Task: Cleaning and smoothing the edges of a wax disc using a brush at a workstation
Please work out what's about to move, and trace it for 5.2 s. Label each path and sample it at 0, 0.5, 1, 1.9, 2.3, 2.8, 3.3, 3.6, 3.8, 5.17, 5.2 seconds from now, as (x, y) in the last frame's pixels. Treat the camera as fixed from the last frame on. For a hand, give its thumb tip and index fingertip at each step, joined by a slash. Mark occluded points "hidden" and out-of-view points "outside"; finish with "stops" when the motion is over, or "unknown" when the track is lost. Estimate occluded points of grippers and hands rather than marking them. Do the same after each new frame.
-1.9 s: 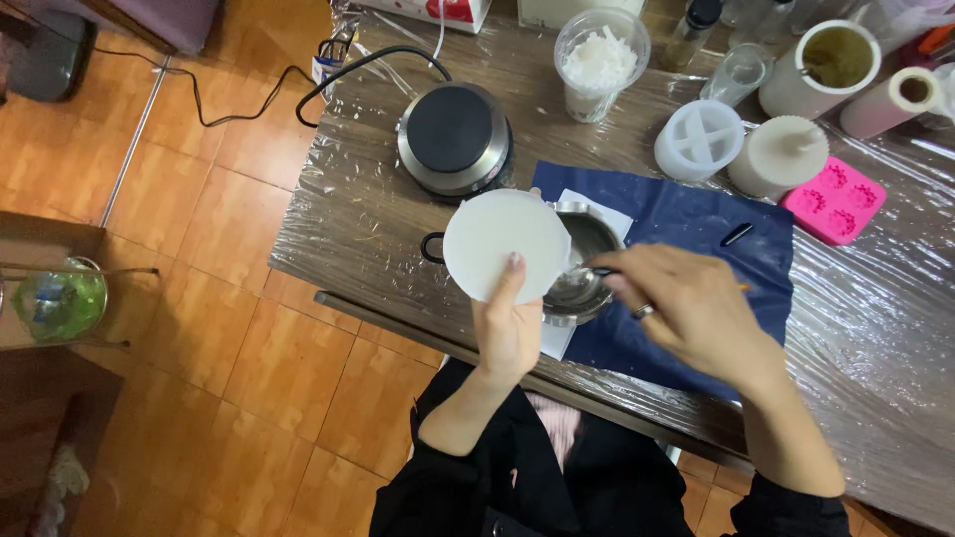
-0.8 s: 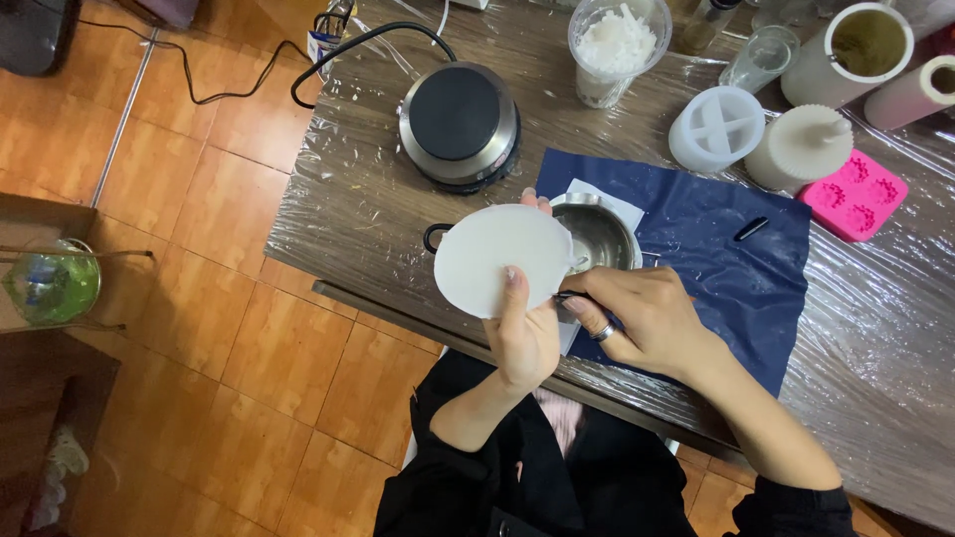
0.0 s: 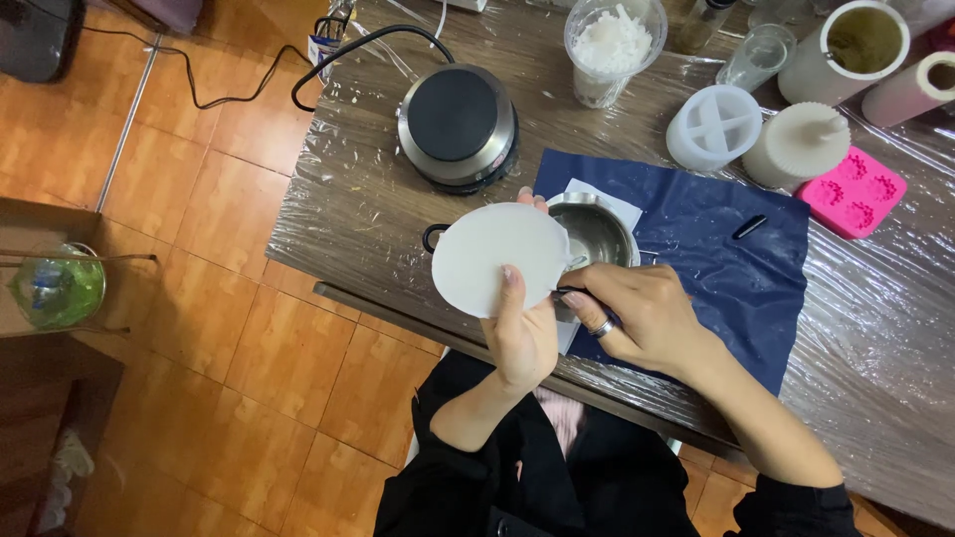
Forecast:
white wax disc: (500, 260) (503, 261) (509, 259) (516, 257) (509, 251) (515, 248) stops
black paintbrush with orange bristles: (624, 291) (632, 287) (640, 278) (651, 272) (646, 278) (652, 279) (659, 277) (661, 277) (662, 276) stops
left hand: (508, 258)/(489, 218) (511, 260)/(499, 218) (516, 260)/(503, 217) (527, 255)/(515, 218) (535, 251)/(514, 217) (540, 246)/(523, 215) (548, 246)/(531, 215) (548, 245)/(531, 215) (551, 246)/(533, 215) (551, 248)/(526, 219) (552, 248)/(526, 219)
right hand: (571, 294)/(561, 292) (578, 290)/(572, 284) (588, 279)/(577, 277) (598, 268)/(589, 268) (593, 283)/(584, 280) (593, 286)/(586, 280) (597, 284)/(591, 278) (600, 282)/(594, 276) (600, 282)/(597, 274) (604, 273)/(599, 268) (603, 273)/(600, 269)

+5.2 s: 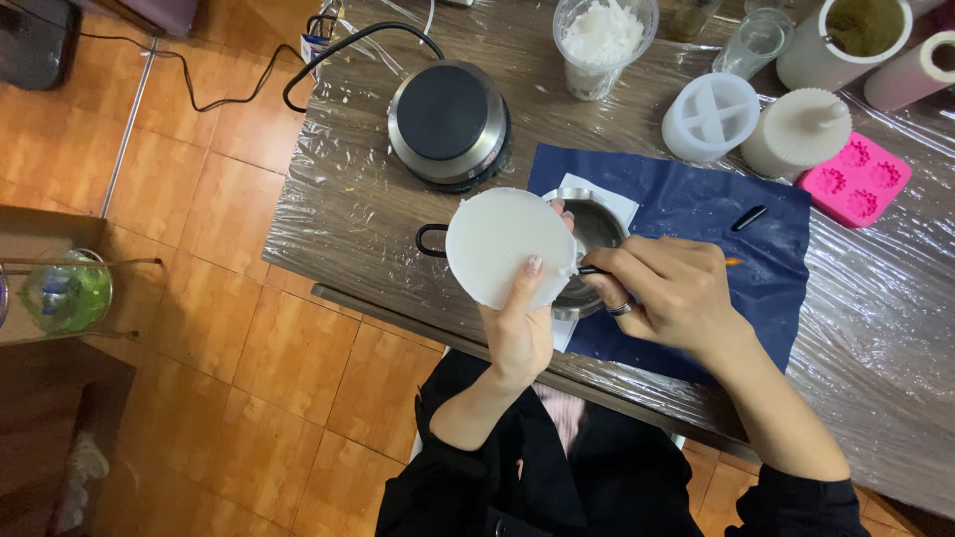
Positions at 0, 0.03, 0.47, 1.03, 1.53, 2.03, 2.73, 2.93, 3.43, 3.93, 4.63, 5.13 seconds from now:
white wax disc: (510, 249) (510, 249) (511, 250) (513, 250) (526, 253) (497, 245) (488, 248) (493, 245) (500, 252) (509, 257) (496, 254) (503, 262)
black paintbrush with orange bristles: (657, 267) (657, 267) (659, 265) (666, 264) (698, 246) (709, 263) (694, 262) (669, 266) (646, 279) (662, 268) (647, 285) (658, 272)
left hand: (540, 248)/(515, 218) (540, 248)/(515, 219) (541, 248)/(514, 218) (545, 247)/(516, 217) (549, 258)/(522, 229) (520, 255)/(509, 204) (512, 243)/(482, 218) (512, 255)/(481, 227) (521, 266)/(484, 234) (534, 266)/(491, 230) (519, 263)/(482, 231) (527, 271)/(486, 237)
right hand: (594, 272)/(590, 267) (593, 272)/(591, 267) (597, 272)/(594, 268) (601, 266)/(598, 264) (643, 245)/(629, 240) (632, 265)/(613, 251) (599, 259)/(593, 254) (610, 267)/(591, 250) (582, 275)/(575, 264) (595, 258)/(592, 251) (578, 293)/(572, 286) (597, 271)/(588, 262)

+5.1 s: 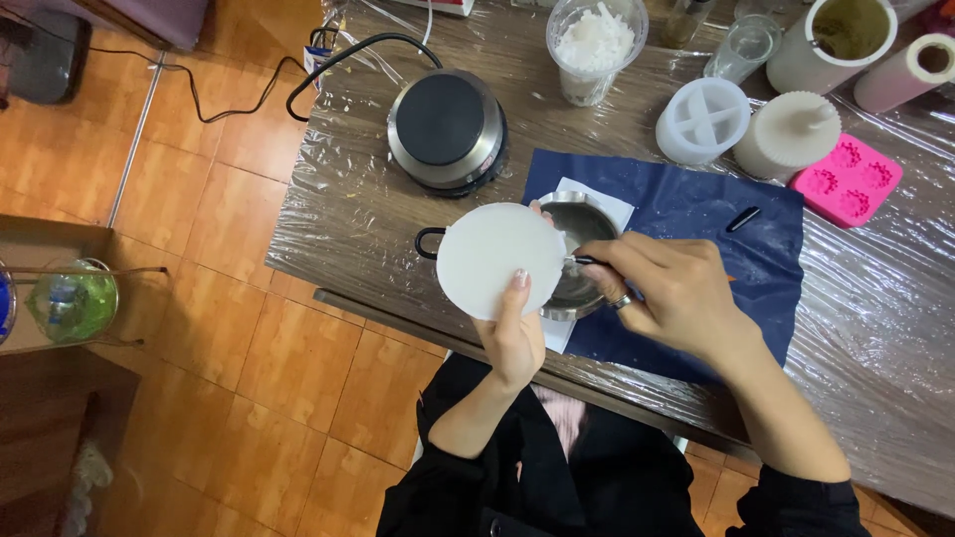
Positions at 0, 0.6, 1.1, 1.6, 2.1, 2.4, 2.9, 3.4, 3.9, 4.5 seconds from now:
white wax disc: (500, 261) (493, 266) (484, 258) (482, 257) (502, 254) (502, 243) (508, 260) (521, 255) (519, 257) (578, 261)
black paintbrush with orange bristles: (649, 268) (636, 285) (657, 273) (672, 276) (676, 269) (671, 266) (704, 244) (778, 238) (695, 270) (654, 312)
left hand: (523, 270)/(483, 237) (515, 272)/(469, 239) (508, 261)/(463, 231) (507, 261)/(463, 231) (507, 270)/(465, 230) (445, 256)/(463, 199) (515, 266)/(480, 231) (525, 261)/(487, 226) (531, 267)/(488, 263) (594, 276)/(607, 274)
right hand: (590, 269)/(582, 260) (569, 291)/(566, 287) (601, 273)/(584, 265) (609, 260)/(585, 254) (599, 281)/(610, 271) (610, 290)/(604, 267) (661, 251)/(643, 234) (729, 231)/(747, 214) (665, 229)/(683, 204) (608, 237)/(586, 248)

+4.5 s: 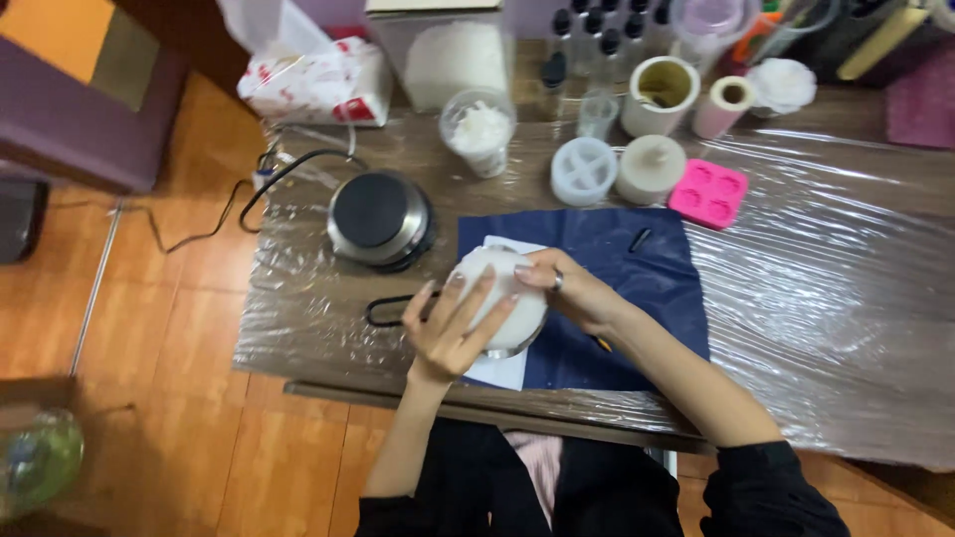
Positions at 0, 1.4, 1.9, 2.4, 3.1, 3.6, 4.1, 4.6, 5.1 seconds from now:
white wax disc: (497, 298) (481, 314) (478, 316) (479, 313) (471, 314) (464, 313) (478, 312) stops
left hand: (502, 306)/(514, 302) (483, 331)/(476, 309) (485, 332)/(476, 309) (474, 334)/(466, 313) (465, 336)/(455, 317) (456, 336)/(444, 316) (478, 333)/(464, 320) (489, 327)/(477, 308) (486, 329)/(472, 313)
right hand: (522, 275)/(509, 288) (505, 314)/(499, 291) (500, 314)/(494, 294) (488, 322)/(477, 275) (491, 326)/(480, 282) (486, 324)/(478, 284) (495, 316)/(484, 273) (497, 314)/(492, 288) (497, 311)/(495, 282)

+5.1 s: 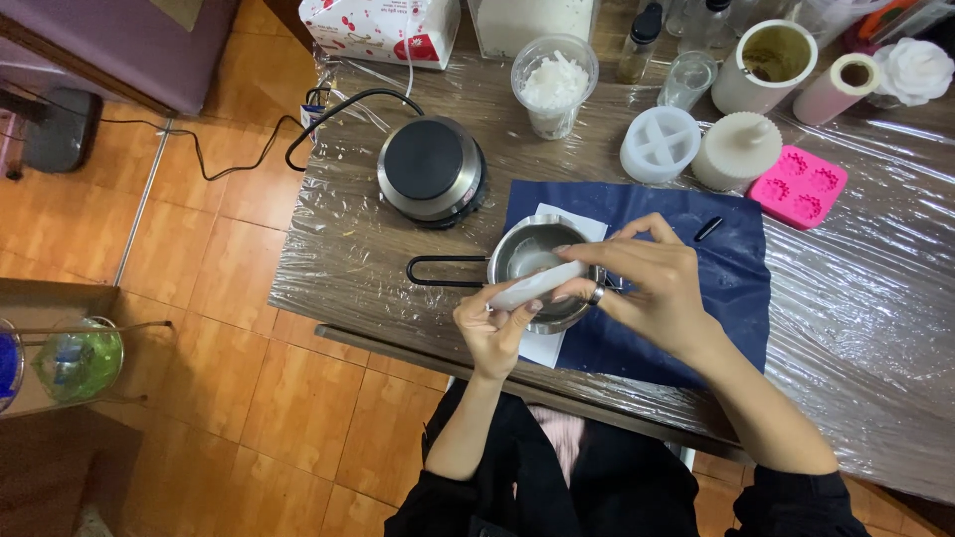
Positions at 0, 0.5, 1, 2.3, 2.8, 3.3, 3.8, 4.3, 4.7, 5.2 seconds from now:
white wax disc: (536, 285) (530, 283) (538, 282) (578, 248) (573, 249) (560, 261) (565, 260) (571, 257) (574, 257) (504, 253)
left hand: (536, 302)/(524, 283) (527, 299)/(515, 287) (533, 298)/(521, 286) (523, 275)/(524, 285) (509, 278)/(541, 259) (505, 280)/(516, 274) (503, 276)/(516, 280) (501, 272)/(510, 275) (513, 269)/(534, 258) (486, 266)/(491, 244)
right hand: (560, 287)/(564, 255) (553, 294)/(559, 258) (556, 298)/(558, 257) (605, 244)/(607, 236) (600, 246)/(600, 239) (585, 259)/(584, 254) (588, 260)/(589, 253) (599, 248)/(598, 245) (596, 269)/(604, 251) (588, 250)/(574, 197)

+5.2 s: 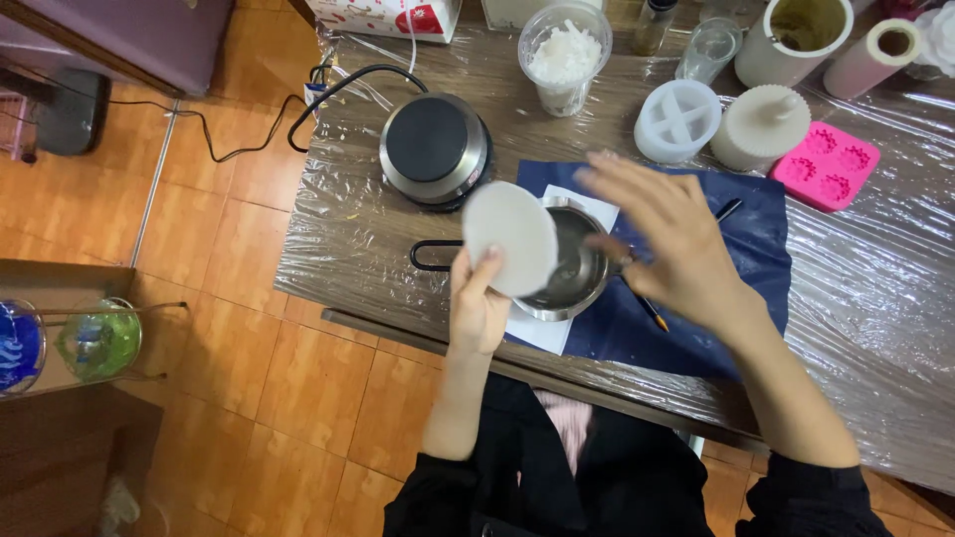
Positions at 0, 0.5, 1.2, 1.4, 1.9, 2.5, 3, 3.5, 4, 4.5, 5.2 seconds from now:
white wax disc: (509, 239) (505, 249) (488, 249) (479, 249) (468, 244) (493, 248) (506, 253) (485, 250) (488, 253) (510, 263) (531, 272)
left hand: (490, 252)/(495, 229) (502, 260)/(501, 237) (484, 259)/(473, 235) (477, 260)/(461, 237) (468, 256)/(454, 237) (494, 254)/(473, 234) (488, 260)/(486, 244) (468, 256)/(464, 237) (475, 259)/(468, 235) (499, 272)/(498, 249) (527, 277)/(532, 254)
right hand: (597, 237)/(582, 180) (541, 256)/(535, 246) (538, 256)/(539, 249) (537, 262)/(539, 252) (544, 285)/(540, 273) (536, 277)/(536, 279) (559, 264)/(566, 273) (561, 278)/(564, 281) (575, 280)/(580, 278) (573, 254)/(579, 252) (603, 229)/(593, 248)

